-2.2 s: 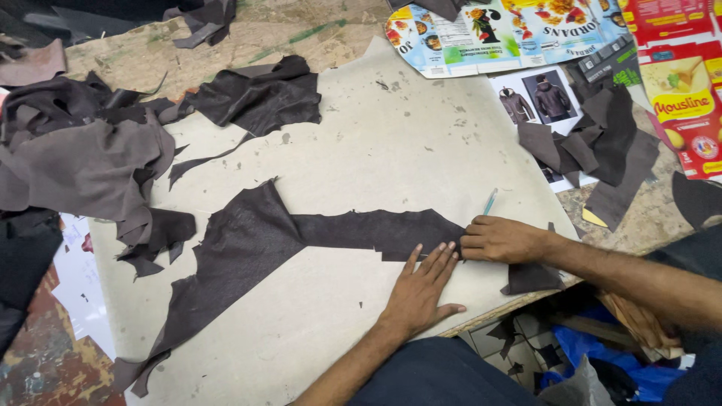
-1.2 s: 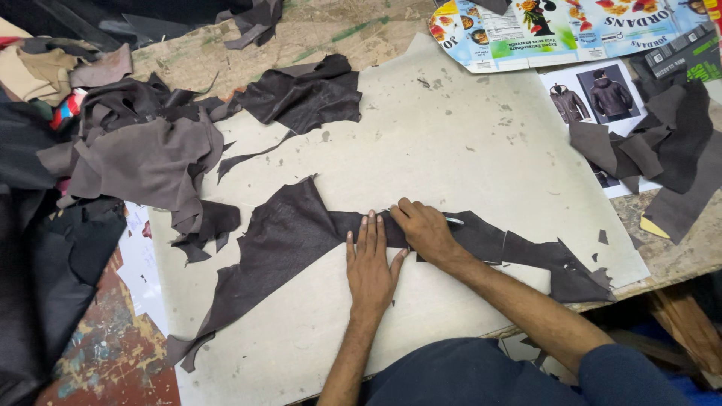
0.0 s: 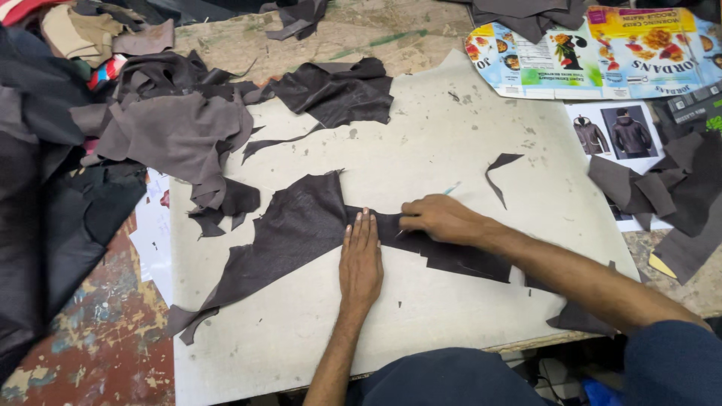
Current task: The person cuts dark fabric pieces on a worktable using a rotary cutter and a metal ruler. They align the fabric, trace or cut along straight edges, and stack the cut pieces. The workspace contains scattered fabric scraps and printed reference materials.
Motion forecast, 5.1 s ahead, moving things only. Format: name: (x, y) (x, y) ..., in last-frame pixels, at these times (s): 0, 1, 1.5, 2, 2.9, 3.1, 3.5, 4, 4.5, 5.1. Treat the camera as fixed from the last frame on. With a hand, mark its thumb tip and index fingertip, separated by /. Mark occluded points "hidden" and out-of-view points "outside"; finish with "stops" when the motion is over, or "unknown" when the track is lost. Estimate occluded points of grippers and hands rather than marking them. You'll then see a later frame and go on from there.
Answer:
teal craft knife: (447, 193) (528, 188) (628, 253) (506, 217) (304, 201) (371, 133) (580, 201) (608, 318) (593, 302) (650, 336)
long tapered dark leather piece: (291, 235) (293, 242) (294, 242) (294, 242) (278, 217) (318, 181) (496, 191) (502, 253) stops
dark leather strip: (460, 257) (493, 205) (651, 164) stops
thin leather sliver: hidden (455, 278) (498, 293) hidden hidden hidden hidden hidden hidden hidden
left hand: (376, 240)/(370, 216) (416, 255)/(402, 231) (483, 295)/(480, 288) outside (261, 254)/(242, 224) (270, 244)/(260, 231) (372, 214)/(377, 215) (468, 274)/(476, 259) (453, 277)/(414, 263) (627, 321)/(589, 261)
right hand: (424, 224)/(409, 223) (527, 198)/(538, 191) (620, 263)/(624, 247) (502, 241)/(496, 218) (322, 202)/(301, 185) (374, 143)/(353, 131) (598, 211)/(566, 192) (591, 311)/(598, 313) (584, 299)/(582, 277) (628, 352)/(622, 308)

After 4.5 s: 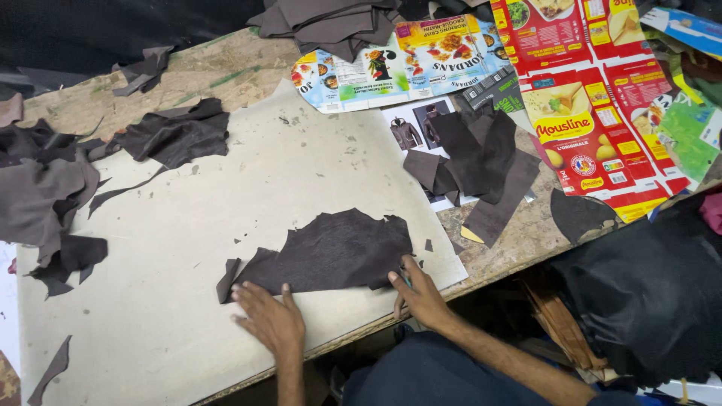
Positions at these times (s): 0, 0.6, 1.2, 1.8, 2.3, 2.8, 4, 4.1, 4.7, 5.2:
teal craft knife: (406, 279) (441, 298) (362, 289) (393, 272) (358, 284) (386, 274) (396, 229) (393, 227) (476, 245) (345, 247)
long tapered dark leather piece: (336, 255) (333, 255) (326, 257) (328, 258) (330, 248) (327, 251) (320, 253) (319, 254) (313, 254) (319, 252)
left hand: (288, 283)/(248, 279) (426, 289)/(392, 244) (217, 291)/(189, 277) (258, 287)/(235, 274) (373, 311)/(341, 249) (299, 268)/(288, 245) (371, 285)/(353, 270) (381, 282)/(348, 256) (372, 285)/(341, 261) (262, 267)/(266, 244)
right hand: (392, 278)/(401, 259) (422, 316)/(425, 279) (376, 293)/(363, 282) (403, 280)/(395, 273) (374, 288)/(362, 282) (347, 287)/(332, 283) (403, 275)/(393, 276) (405, 276)/(394, 277) (429, 243)/(417, 239) (298, 253)/(293, 251)

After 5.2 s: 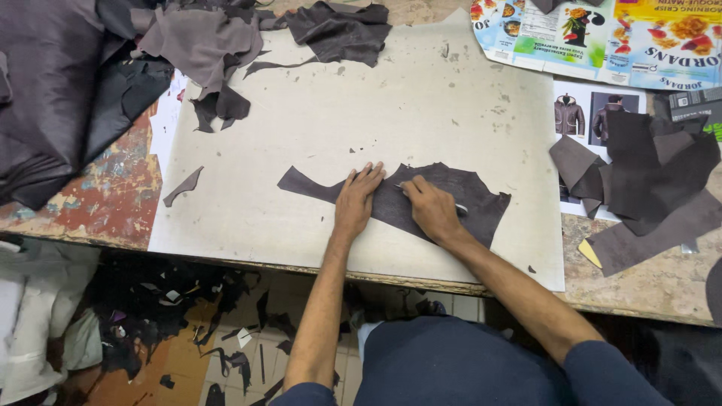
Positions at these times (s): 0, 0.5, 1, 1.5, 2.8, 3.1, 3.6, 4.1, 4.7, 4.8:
teal craft knife: (458, 209) (458, 207) (515, 229) (385, 171) (450, 229) (650, 160) (699, 160) (692, 113) (523, 206) (533, 191)
long tapered dark leather piece: (426, 201) (427, 202) (430, 207) (428, 218) (414, 225) (592, 143) (653, 148) (632, 100) (477, 174) (475, 167)
V-shaped dark leather offcut: hidden hidden hidden hidden (339, 191) (389, 196) (513, 228) stops
small gray-brown leather panel: (572, 160) (572, 160) (572, 160) (572, 160) (572, 160) (577, 157) (585, 153) (510, 145) (488, 128) (484, 125)
left hand: (373, 188)/(386, 170) (367, 189)/(389, 176) (359, 188)/(349, 167) (350, 190)/(334, 176) (340, 179)/(335, 180) (394, 192)/(394, 189) (581, 182)/(582, 181) (515, 123)/(514, 128) (480, 172)/(479, 174) (480, 166)/(479, 163)
right hand: (411, 192)/(408, 188) (420, 203)/(413, 193) (535, 237)/(520, 226) (381, 204)/(376, 205) (436, 228)/(449, 216) (610, 169)/(628, 169) (655, 163)/(671, 173) (644, 101)/(636, 108) (490, 230)/(501, 205) (499, 226)/(511, 202)

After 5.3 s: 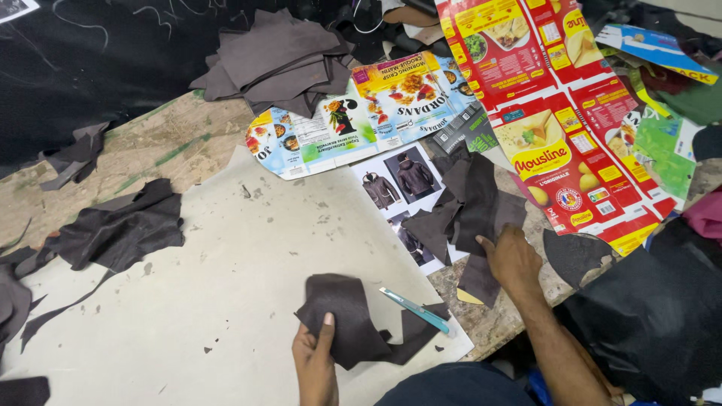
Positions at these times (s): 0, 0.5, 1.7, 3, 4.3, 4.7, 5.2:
long tapered dark leather piece: (342, 316) (373, 294) (383, 281) (382, 294) (362, 306) (353, 300) (272, 326)
V-shaped dark leather offcut: (411, 338) (411, 338) (411, 338) (411, 338) (411, 338) (411, 338) (362, 354)
long gray-brown leather panel: (483, 274) (483, 274) (515, 206) (381, 289) hidden hidden hidden
angular dark leather scrap: (433, 228) (433, 228) (433, 228) (433, 228) (526, 196) (527, 189) (419, 276)
pentagonal gray-brown leather scrap: hidden hidden (471, 181) (471, 181) (575, 146) (572, 153) (465, 216)
left hand: (328, 313)/(330, 300) (355, 293)/(361, 281) (367, 282)/(371, 268) (361, 283)/(384, 283) (348, 312)/(350, 298) (339, 310)/(339, 295) (262, 340)/(256, 322)
right hand: (478, 237)/(500, 232) (460, 192)/(448, 197) (515, 210)/(517, 205) (421, 328)/(416, 326) (562, 173)/(562, 153) (463, 214)/(455, 204) (383, 332)/(382, 329)

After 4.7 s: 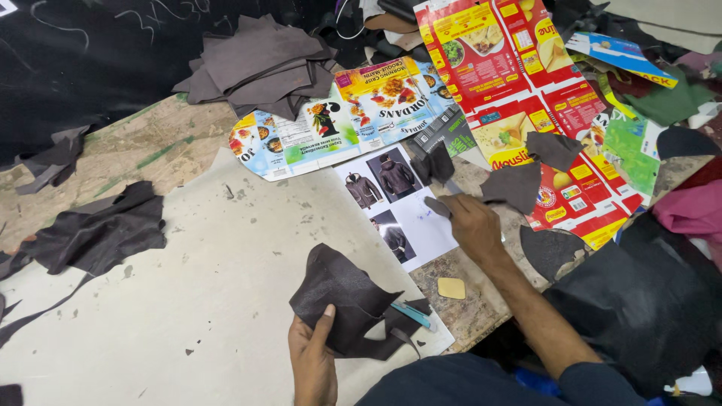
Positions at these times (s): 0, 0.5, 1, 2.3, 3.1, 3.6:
long tapered dark leather piece: (342, 297) (260, 323) (263, 320) (366, 303) (155, 83) (257, 75)
V-shaped dark leather offcut: (393, 336) (350, 349) (357, 349) hidden hidden hidden
angular dark leather scrap: (512, 186) (409, 273) (409, 273) (409, 273) (409, 273) hidden
pentagonal gray-brown leather scrap: (554, 150) (452, 212) stops
left hand: (327, 306)/(328, 291) (250, 337)/(244, 319) (252, 335)/(244, 317) (338, 287)/(346, 279) (177, 92)/(164, 82) (255, 103)/(251, 70)
right hand: (451, 211)/(443, 202) (372, 328)/(371, 325) (444, 182)/(448, 162) (418, 238)/(403, 227) (368, 273)/(361, 261) (372, 266)/(364, 257)

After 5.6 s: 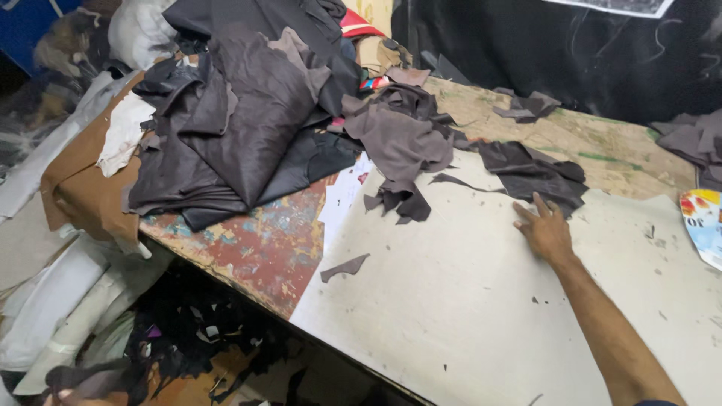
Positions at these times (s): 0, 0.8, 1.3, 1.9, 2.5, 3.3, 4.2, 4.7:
wide wrinkled dark leather piece: (535, 176) (520, 182) (564, 342) outside outside (720, 400) outside outside
left hand: (57, 384)/(38, 383) (349, 183)/(340, 153) (495, 294)/(470, 261) (522, 374)/(497, 349) (518, 352)/(505, 350) (578, 298)/(571, 292) (569, 287)/(565, 284) unknown
right hand: (514, 225)/(516, 204) (510, 240)/(509, 224) outside outside outside outside outside outside

